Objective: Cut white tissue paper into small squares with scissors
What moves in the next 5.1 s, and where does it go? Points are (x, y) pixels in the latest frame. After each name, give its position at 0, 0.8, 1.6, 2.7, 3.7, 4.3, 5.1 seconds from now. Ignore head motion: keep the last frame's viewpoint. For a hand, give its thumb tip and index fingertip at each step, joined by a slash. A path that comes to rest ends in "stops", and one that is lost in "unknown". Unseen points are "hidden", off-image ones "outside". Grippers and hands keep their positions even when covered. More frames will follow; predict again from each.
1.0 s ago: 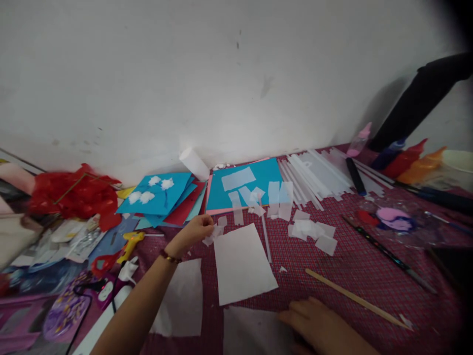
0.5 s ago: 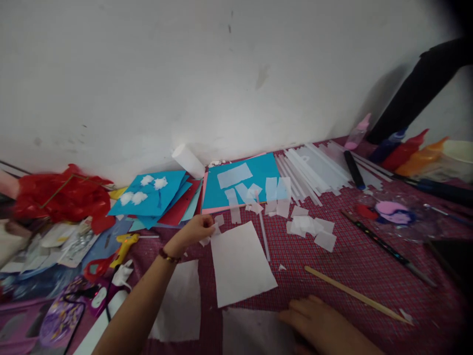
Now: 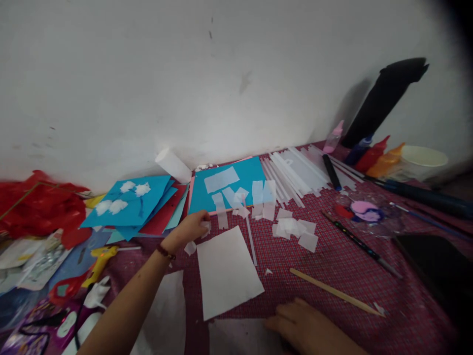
small white tissue square: (205, 228) (236, 224) hidden hidden hidden hidden hidden
small white tissue piece: (207, 227) (207, 227) (207, 227) (208, 228) (206, 226) (292, 210) hidden
left hand: (205, 228)/(211, 222) (233, 230)/(233, 231) (187, 238)/(190, 235) (207, 231)/(203, 234) (204, 229)/(200, 232) (297, 213)/(294, 208) (225, 193)/(236, 190)
right hand: (284, 349)/(267, 336) outside/(275, 345) outside/(269, 346) outside/(267, 336) outside/(267, 343) (282, 352)/(268, 332) (275, 330)/(264, 323)

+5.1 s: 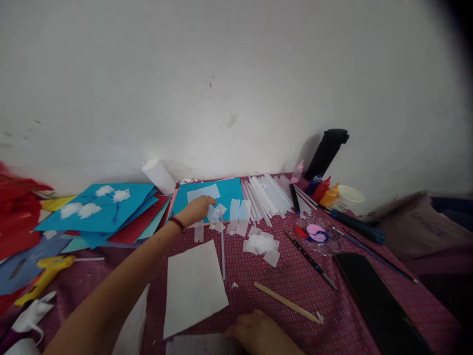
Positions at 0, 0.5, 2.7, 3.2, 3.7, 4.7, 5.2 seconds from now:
long white tissue strip: (211, 212) (211, 212) (213, 220) (214, 219) (196, 224) (161, 347) (198, 293)
left hand: (205, 207)/(216, 206) (212, 211)/(213, 206) (207, 216)/(207, 220) (208, 218)/(214, 213) (198, 221)/(195, 223) (182, 318)/(177, 332) (204, 295)/(204, 293)

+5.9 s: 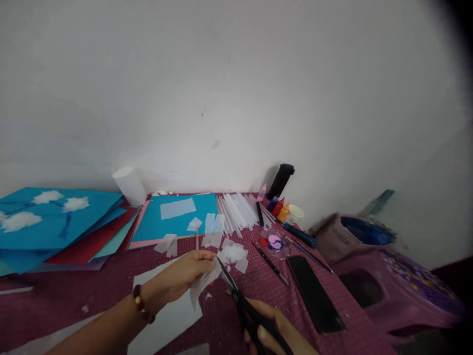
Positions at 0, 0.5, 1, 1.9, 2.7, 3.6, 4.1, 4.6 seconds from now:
black-handled scissors: (244, 304) (253, 297) (256, 296) (248, 296) (252, 298) (247, 295) (251, 329) hidden
long white tissue strip: (205, 278) (216, 273) (213, 256) (216, 271) (212, 253) (220, 265) hidden hidden
left hand: (220, 267)/(216, 273) (227, 263)/(226, 261) (215, 260)/(211, 258) (227, 268)/(224, 267) (218, 254)/(211, 256) (226, 259)/(222, 264) outside (160, 314)/(145, 325)
right hand: (262, 336)/(236, 298) (263, 317)/(242, 295) (268, 305)/(247, 297) (257, 307)/(237, 293) (260, 304)/(242, 297) (245, 302)/(235, 293) outside/(260, 315) unknown

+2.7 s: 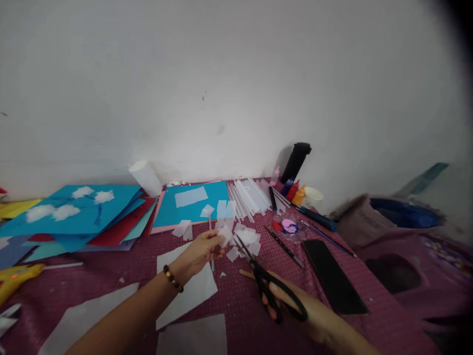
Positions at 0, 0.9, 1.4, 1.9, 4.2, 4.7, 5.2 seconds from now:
black-handled scissors: (263, 278) (258, 275) (265, 304) hidden hidden hidden (286, 308)
long white tissue strip: (223, 237) (232, 248) hidden hidden hidden hidden hidden
white tissue strips: (184, 230) (184, 230) (184, 230) (184, 230) hidden (188, 229) (185, 243)
left hand: (228, 238)/(222, 239) (237, 242)/(234, 247) (190, 334)/(190, 343) (181, 287)/(169, 295) (215, 219)/(214, 223) (188, 226)/(188, 223) unknown
right hand: (270, 284)/(254, 277) (255, 281)/(247, 273) (294, 336)/(273, 293) unknown

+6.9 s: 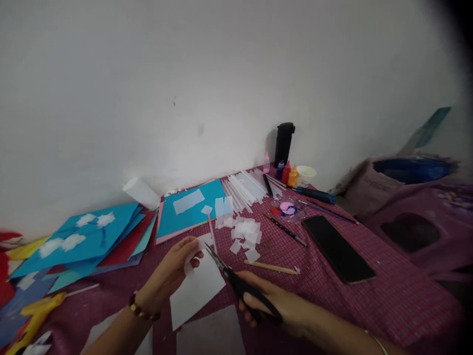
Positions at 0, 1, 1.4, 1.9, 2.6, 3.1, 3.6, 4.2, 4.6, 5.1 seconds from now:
black-handled scissors: (236, 284) (251, 256) (250, 253) (247, 256) (252, 251) (251, 251) (252, 252) (252, 249) stops
white tissue strips: (198, 249) (219, 239) (217, 225) (222, 229) (220, 229) (225, 228) (227, 227) (227, 222) stops
left hand: (202, 241)/(197, 246) (227, 231)/(226, 235) (218, 223)/(211, 226) (225, 228)/(220, 230) (224, 226)/(218, 229) (233, 224)/(229, 227) (231, 221)/(229, 228) (230, 218)/(224, 221) (233, 225)/(229, 225) (232, 227)/(231, 226)
right hand: (243, 301)/(231, 288) (252, 258)/(246, 260) (257, 257)/(247, 259) (254, 260)/(244, 262) (257, 253)/(250, 258) (255, 255)/(246, 256) (252, 255)/(249, 258) (258, 254)/(250, 258) (257, 253)/(251, 257) (262, 248)/(252, 255)

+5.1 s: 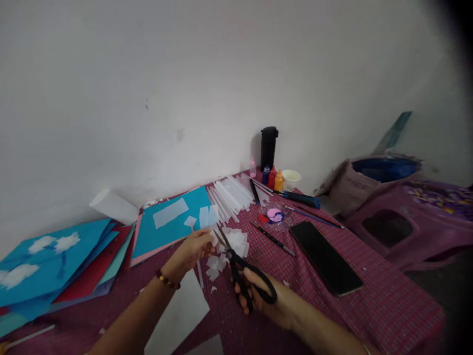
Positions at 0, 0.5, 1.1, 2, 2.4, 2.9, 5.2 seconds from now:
black-handled scissors: (239, 265) (240, 261) (253, 245) (249, 283) (282, 315) (289, 321) outside
thick white tissue sheet: (180, 316) (180, 316) (180, 316) (180, 316) (180, 316) (172, 308) outside
left hand: (215, 241)/(215, 240) (211, 229)/(212, 232) (203, 203)/(201, 201) outside/(160, 349) outside outside unknown
right hand: (246, 268)/(237, 274) (253, 257)/(233, 266) (268, 250)/(246, 250) (258, 302)/(237, 296) outside/(280, 319) (306, 351)/(289, 317) outside

